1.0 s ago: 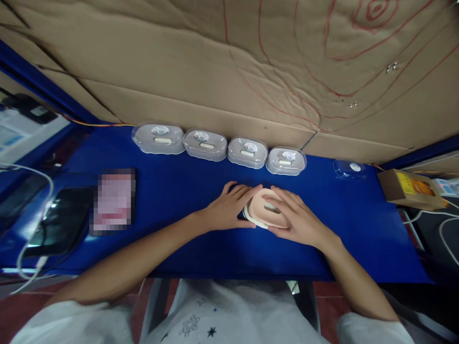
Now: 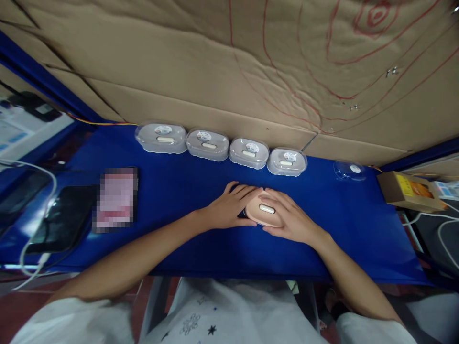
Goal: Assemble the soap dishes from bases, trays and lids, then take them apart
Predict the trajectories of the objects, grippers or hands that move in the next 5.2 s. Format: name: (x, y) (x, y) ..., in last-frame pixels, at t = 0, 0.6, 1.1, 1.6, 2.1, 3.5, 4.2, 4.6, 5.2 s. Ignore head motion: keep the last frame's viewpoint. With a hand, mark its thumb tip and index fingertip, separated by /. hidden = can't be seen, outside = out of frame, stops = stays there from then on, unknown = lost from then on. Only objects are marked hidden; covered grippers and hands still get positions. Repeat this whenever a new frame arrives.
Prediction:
clear lid with sticker: (350, 171) (328, 177) (313, 198) (295, 198) (290, 200) (263, 208) (263, 208) (260, 208) (259, 207)
right hand: (264, 228)/(259, 200) (323, 179)/(332, 166) (306, 196)/(317, 180) (289, 204)/(292, 185) (285, 214)/(285, 187) (263, 223)/(254, 203) (263, 222)/(254, 201) stops

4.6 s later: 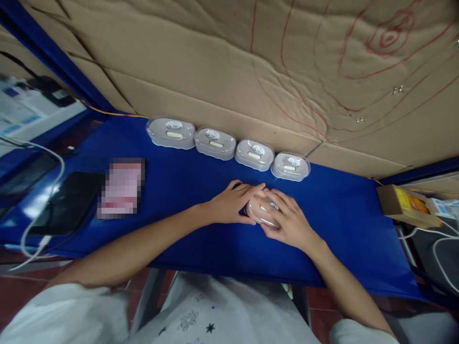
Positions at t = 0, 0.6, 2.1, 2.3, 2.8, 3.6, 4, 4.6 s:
pink soap dish tray: (263, 209) (263, 209) (266, 207) (266, 207) (295, 201) (329, 177) (327, 175) (344, 178)
clear lid with sticker: (264, 207) (264, 207) (267, 205) (267, 206) (296, 199) (331, 176) (327, 174) (345, 177)
clear lid with sticker: (171, 130) (171, 130) (171, 130) (171, 130) (171, 130) (171, 130) (172, 131) (203, 143)
grey soap dish tray: (171, 135) (171, 135) (171, 135) (171, 135) (171, 135) (171, 135) (171, 136) (202, 148)
clear lid with sticker: (215, 140) (215, 140) (215, 140) (215, 140) (215, 140) (215, 140) (215, 140) (242, 151)
grey soap dish tray: (215, 145) (215, 145) (215, 145) (215, 145) (215, 145) (215, 145) (215, 145) (241, 155)
clear lid with sticker: (255, 152) (255, 152) (255, 152) (255, 152) (255, 152) (255, 152) (255, 152) (282, 158)
grey soap dish tray: (255, 157) (255, 157) (255, 157) (255, 157) (255, 157) (255, 157) (255, 157) (280, 164)
clear lid with sticker: (290, 164) (290, 164) (290, 164) (290, 164) (290, 164) (290, 164) (290, 164) (316, 172)
grey soap dish tray: (290, 169) (290, 169) (290, 169) (290, 169) (290, 169) (290, 169) (290, 169) (315, 176)
smartphone with pink screen: (122, 188) (122, 188) (124, 186) (131, 185) (151, 181) stops
left hand: (255, 225)/(265, 185) (256, 224)/(265, 184) (149, 184)/(112, 161) (151, 183)/(119, 159) (170, 177)/(139, 153) (218, 173)/(214, 151) (198, 144)/(178, 121) (207, 147)/(193, 130)
right hand: (264, 222)/(257, 200) (264, 221)/(257, 199) (265, 220)/(260, 198) (265, 220)/(261, 198) (295, 211)/(294, 191) (329, 187)/(329, 174) (320, 185)/(325, 172) (330, 181)/(344, 173)

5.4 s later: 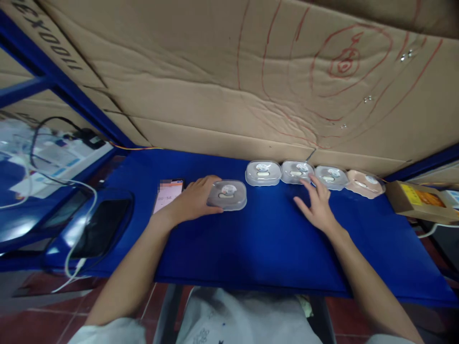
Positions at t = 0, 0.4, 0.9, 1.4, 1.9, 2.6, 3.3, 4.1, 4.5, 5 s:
clear lid with sticker: (227, 193) (245, 200) (221, 171) (227, 165) stops
grey soap dish tray: (227, 197) (255, 218) (253, 217) (253, 218) (257, 214) (218, 184) stops
cream soap dish base: hidden (255, 216) (254, 215) (254, 216) (262, 226) (253, 219) (218, 222) (216, 212) stops
clear lid with sticker: (263, 171) (263, 171) (263, 171) (263, 171) (263, 171) (263, 171) (263, 171) (275, 200) (259, 179) (260, 170)
grey soap dish tray: (263, 175) (263, 175) (263, 175) (263, 175) (263, 175) (263, 175) (263, 175) (269, 218) (271, 229) (268, 216)
cream soap dish base: hidden hidden hidden hidden hidden hidden hidden (269, 217) (271, 228) (265, 215)
left hand: (225, 208)/(224, 182) (244, 215)/(243, 191) (214, 183)/(213, 180) (241, 208)/(242, 190) (255, 235)/(258, 202) (247, 233)/(255, 210) (223, 221)/(225, 193) (258, 220)/(261, 191) (264, 248)/(268, 235) (259, 231)/(259, 224)
right hand: (296, 201)/(300, 180) (265, 234)/(267, 203) (269, 231)/(261, 210) (268, 231)/(261, 208) (265, 238)/(269, 200) (261, 240)/(261, 207) (268, 218)/(264, 194) (279, 213)/(269, 193) (262, 191)/(259, 175) (262, 209)/(252, 192)

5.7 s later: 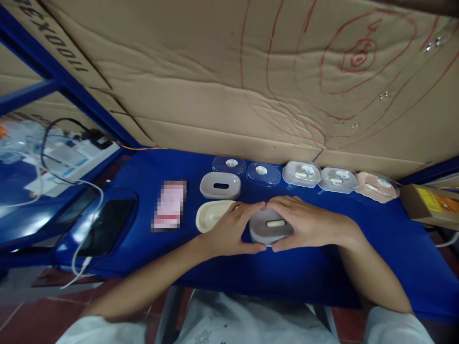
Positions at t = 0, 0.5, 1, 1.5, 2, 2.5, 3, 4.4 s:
grey soap dish tray: (272, 226) (274, 230) (270, 197) (264, 193) stops
cream soap dish base: (275, 225) (290, 251) (312, 252) (293, 250) (266, 223) (263, 222) (264, 223) (262, 225)
grey soap dish tray: (301, 176) (301, 176) (301, 176) (299, 177) (299, 175) (299, 181) (299, 183) (303, 221)
left hand: (265, 249)/(265, 205) (263, 250)/(269, 213) (268, 275)/(287, 271) (292, 285)/(291, 251) (267, 237)/(274, 222) (272, 239)/(278, 229) (269, 234)/(276, 227) (266, 224)/(268, 204)
right hand: (273, 251)/(259, 212) (272, 248)/(265, 219) (270, 211)/(264, 192) (292, 184)/(287, 168) (298, 182)/(299, 160) (300, 185)/(303, 163) (296, 181)/(297, 163) (294, 211)/(290, 191)

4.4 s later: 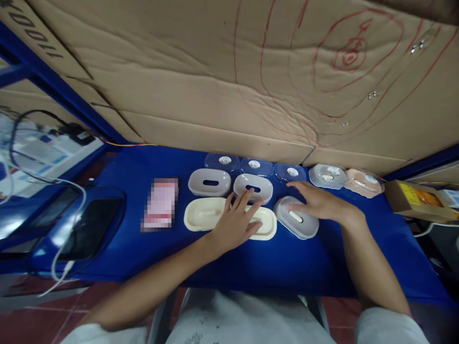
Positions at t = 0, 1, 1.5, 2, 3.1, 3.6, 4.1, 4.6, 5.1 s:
grey soap dish tray: (296, 217) (284, 225) (294, 195) stops
cream soap dish base: (296, 217) (270, 235) (281, 257) (279, 233) (295, 223) stops
clear lid with sticker: (328, 175) (328, 175) (328, 175) (328, 175) (328, 175) (328, 175) (328, 175) (327, 188) (326, 193)
grey soap dish tray: (328, 178) (328, 178) (328, 178) (328, 178) (328, 178) (328, 178) (328, 178) (326, 192) (325, 197)
left hand: (260, 222)/(262, 201) (276, 259)/(266, 203) (278, 291)/(287, 232) (278, 259)/(272, 213) (264, 238)/(266, 222) (224, 220)/(223, 198) (232, 221)/(235, 200) (255, 227)/(261, 216) (267, 235)/(270, 228)
right hand: (287, 207)/(284, 188) (292, 249)/(286, 213) (292, 208)/(283, 197) (285, 255)/(272, 211) (297, 239)/(282, 210) (280, 221)/(281, 193) (300, 195)/(303, 174) (320, 200)/(325, 176) (314, 203)/(326, 181)

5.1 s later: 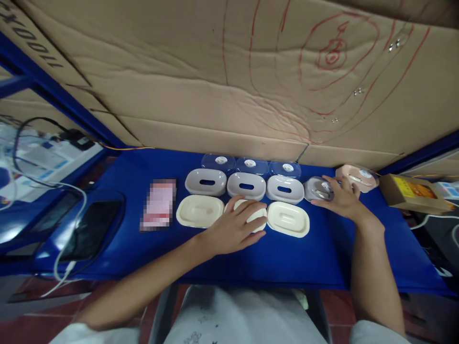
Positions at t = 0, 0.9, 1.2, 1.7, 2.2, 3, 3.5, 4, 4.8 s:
cream soap dish base: (247, 215) (237, 211) stops
clear lid with sticker: (321, 188) (294, 218) (325, 176) (317, 175) stops
grey soap dish tray: (319, 192) (263, 227) (262, 226) (259, 221) (260, 223) (327, 198) (321, 195) stops
cream soap dish base: hidden (260, 220) (261, 220) (252, 216) (262, 216) (262, 221) (262, 222) (268, 225) (324, 224)
left hand: (262, 230)/(265, 223) (267, 263)/(265, 203) (266, 262)/(263, 201) (261, 254)/(260, 197) (260, 254)/(265, 199) (262, 253)/(264, 203) (261, 257)/(265, 205) (269, 264)/(272, 210) (272, 262)/(281, 236)
right hand: (310, 199)/(321, 177) (286, 247)/(283, 186) (311, 181)/(332, 163) (314, 185)/(311, 170) (258, 256)/(254, 210) (323, 207)/(327, 190) (313, 204)/(306, 186) (269, 243)/(263, 207) (332, 229)/(331, 210)

